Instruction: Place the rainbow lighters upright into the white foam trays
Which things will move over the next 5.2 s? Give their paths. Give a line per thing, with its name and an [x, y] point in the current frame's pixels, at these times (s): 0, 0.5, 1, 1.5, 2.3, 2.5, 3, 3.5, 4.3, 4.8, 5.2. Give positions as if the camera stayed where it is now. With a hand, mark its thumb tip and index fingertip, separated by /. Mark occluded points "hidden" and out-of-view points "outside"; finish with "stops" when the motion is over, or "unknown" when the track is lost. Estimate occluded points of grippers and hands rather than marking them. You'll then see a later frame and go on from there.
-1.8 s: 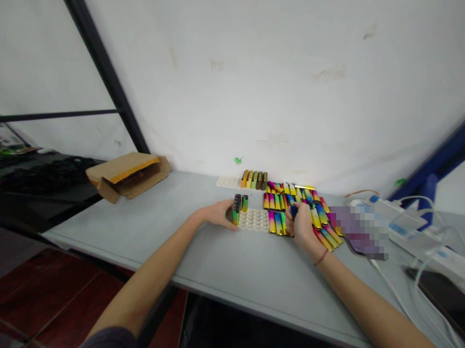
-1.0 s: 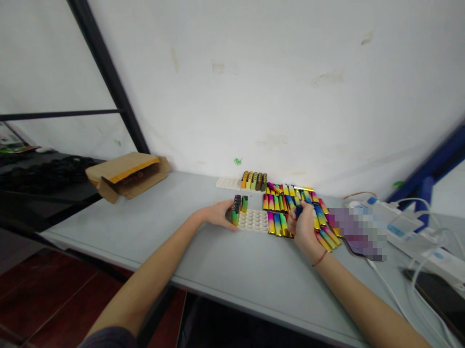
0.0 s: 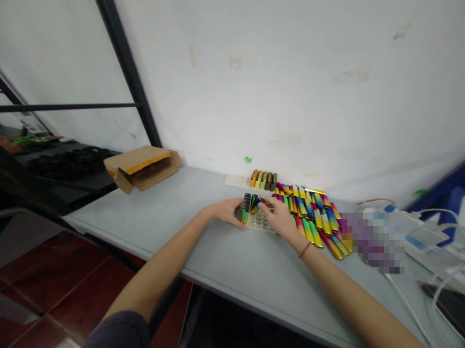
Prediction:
magenta rainbow lighter: [280, 224] [280, 224] [280, 224] [280, 222] [294, 208] [300, 211] [299, 209] [307, 211] [306, 212] [286, 205] [260, 211]
right hand: [260, 204]/[257, 200] [276, 205]/[270, 201] [278, 233]/[277, 214] [277, 234]/[275, 211] [290, 216]/[289, 202] [295, 209]/[298, 203] [300, 193]/[293, 208] [308, 197]/[308, 214] [308, 196]/[308, 215] [283, 203]/[282, 208] [260, 214]/[256, 207]

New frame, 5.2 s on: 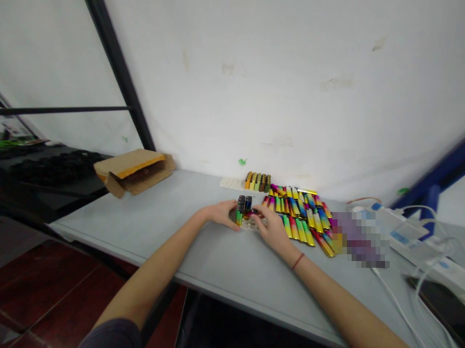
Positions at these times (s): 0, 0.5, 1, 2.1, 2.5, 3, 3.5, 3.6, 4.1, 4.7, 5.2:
blue rainbow lighter: [281, 226] [281, 226] [281, 226] [283, 212] [279, 220] [283, 219] [282, 222] [283, 221] [283, 221] [276, 217] [252, 213]
right hand: [254, 215]/[251, 209] [254, 218]/[245, 203] [276, 224]/[280, 217] [274, 210]/[273, 208] [274, 206]/[273, 217] [283, 204]/[280, 222] [283, 210]/[280, 223] [284, 210]/[281, 223] [284, 209]/[282, 223] [279, 200]/[275, 214] [255, 214]/[253, 209]

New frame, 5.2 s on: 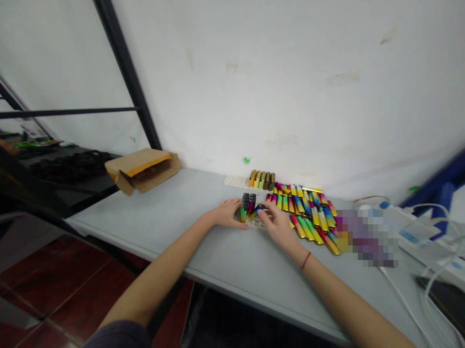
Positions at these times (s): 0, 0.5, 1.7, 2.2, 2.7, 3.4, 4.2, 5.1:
green rainbow lighter: hidden [290, 223] [279, 216] hidden hidden [289, 215] [281, 211] [257, 215]
right hand: [259, 211]/[258, 207] [261, 215]/[253, 204] [282, 201]/[278, 211] unknown

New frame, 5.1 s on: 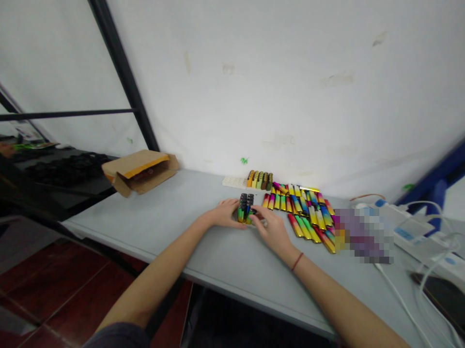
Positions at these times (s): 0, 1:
right hand: [253, 217]/[250, 208] [283, 217]/[284, 216]

